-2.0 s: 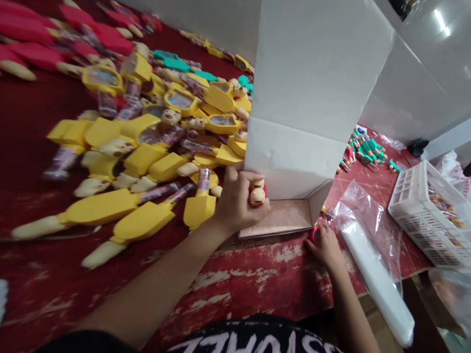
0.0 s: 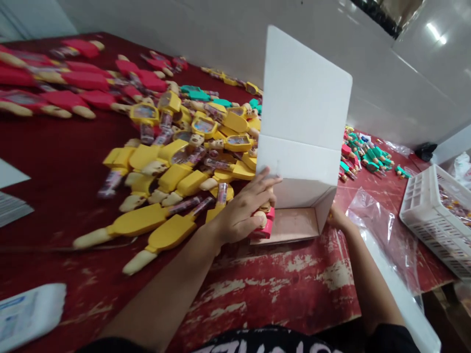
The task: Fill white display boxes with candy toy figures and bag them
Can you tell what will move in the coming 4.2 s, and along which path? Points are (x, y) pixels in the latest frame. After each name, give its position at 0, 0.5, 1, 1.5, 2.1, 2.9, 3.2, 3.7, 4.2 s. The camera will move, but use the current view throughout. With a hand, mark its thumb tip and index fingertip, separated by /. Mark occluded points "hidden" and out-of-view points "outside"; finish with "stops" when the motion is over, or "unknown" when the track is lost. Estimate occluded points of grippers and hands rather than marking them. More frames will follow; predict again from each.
red bear candy toy: (265, 226) (266, 227) (263, 223) (270, 224) (262, 221) (261, 219) (259, 216) (260, 217) (263, 231)
yellow bear candy toy: (355, 230) (374, 245) (294, 212) (288, 216) (281, 199) stops
yellow bear candy toy: hidden hidden hidden hidden hidden (289, 236) (278, 232) (280, 205) (290, 225)
yellow bear candy toy: (217, 211) (217, 211) (217, 211) (217, 211) (217, 211) (217, 211) (217, 211) (217, 211) (216, 221)
left hand: (265, 214)/(272, 209) (270, 215)/(267, 217) (269, 212)/(266, 212) (272, 215)/(273, 216) (268, 205)/(268, 208) (269, 209)/(269, 210) (270, 209)/(269, 209) (268, 209)/(273, 204) (208, 237)/(212, 219)
right hand: (322, 211)/(319, 206) (375, 236)/(386, 242) (297, 206)/(302, 210) (279, 210)/(281, 208) (329, 203)/(332, 203) (296, 242)/(293, 247) (287, 227)/(287, 236) (276, 214)/(285, 200) (303, 248)/(306, 240)

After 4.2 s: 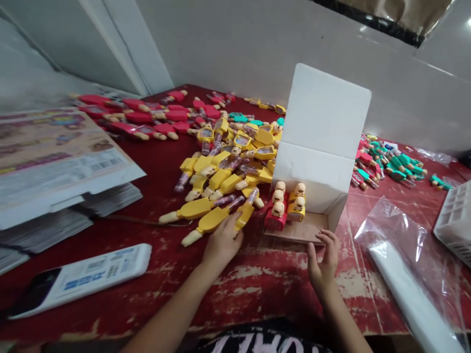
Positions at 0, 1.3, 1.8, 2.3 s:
yellow bear candy toy: (244, 215) (269, 240) (263, 256) (280, 242)
left hand: (237, 227)/(241, 213) (271, 233)/(262, 244) (261, 255)/(252, 269) (288, 238)/(289, 239)
right hand: (313, 245)/(316, 237) (334, 207)/(333, 208) unknown

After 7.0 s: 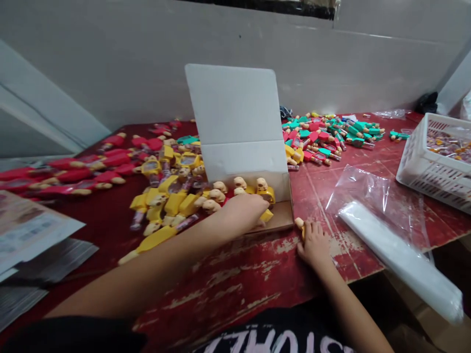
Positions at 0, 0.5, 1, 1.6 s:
yellow bear candy toy: (266, 215) (268, 207) (270, 211) (260, 206)
yellow bear candy toy: (303, 229) (302, 232) (317, 234) (303, 231)
left hand: (261, 219)/(262, 215) (268, 217)/(260, 207) (273, 215)/(267, 210) (249, 224)/(233, 201)
right hand: (302, 241)/(305, 223) (302, 239)/(305, 229) (311, 239)/(311, 229) (312, 220)/(316, 221)

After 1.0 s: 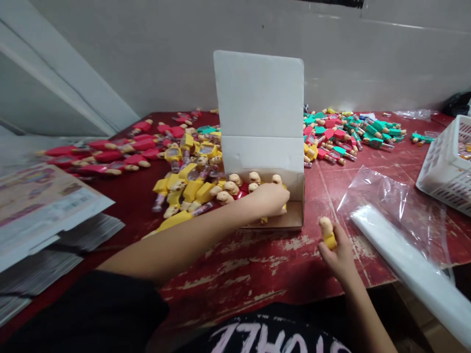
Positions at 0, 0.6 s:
yellow bear candy toy: (283, 207) (274, 201)
yellow bear candy toy: (329, 236) (317, 232)
left hand: (285, 211)/(279, 206) (262, 218)/(249, 194)
right hand: (322, 240)/(322, 230) (327, 222)/(331, 223)

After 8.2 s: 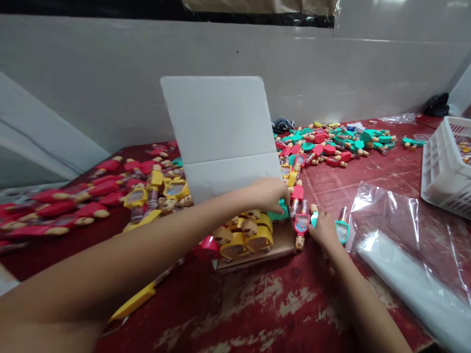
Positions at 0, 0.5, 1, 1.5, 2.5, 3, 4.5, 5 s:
green bear candy toy: (278, 210) (280, 210) (282, 211) (282, 218) (283, 242) (280, 263) hidden hidden
green bear candy toy: (314, 219) (314, 242) (312, 250) (311, 254) (311, 276) (314, 295) hidden hidden
left hand: (281, 214)/(288, 211) (288, 224)/(291, 225) (281, 209)/(284, 201) (277, 209)/(277, 214) (278, 241)/(270, 239) (281, 262)/(264, 257) unknown
right hand: (310, 224)/(319, 209) (307, 224)/(311, 229) (299, 243)/(298, 234) (296, 248)/(295, 245) (298, 272)/(296, 263) (300, 291)/(297, 280) unknown

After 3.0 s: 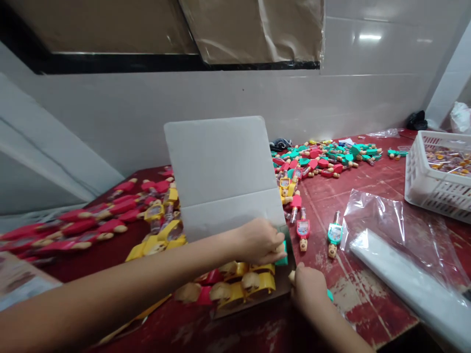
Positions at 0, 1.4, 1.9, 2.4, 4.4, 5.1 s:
green bear candy toy: (313, 288) hidden hidden hidden hidden (287, 254)
green bear candy toy: (334, 234) (334, 234) (334, 234) (334, 234) (334, 234) (334, 260)

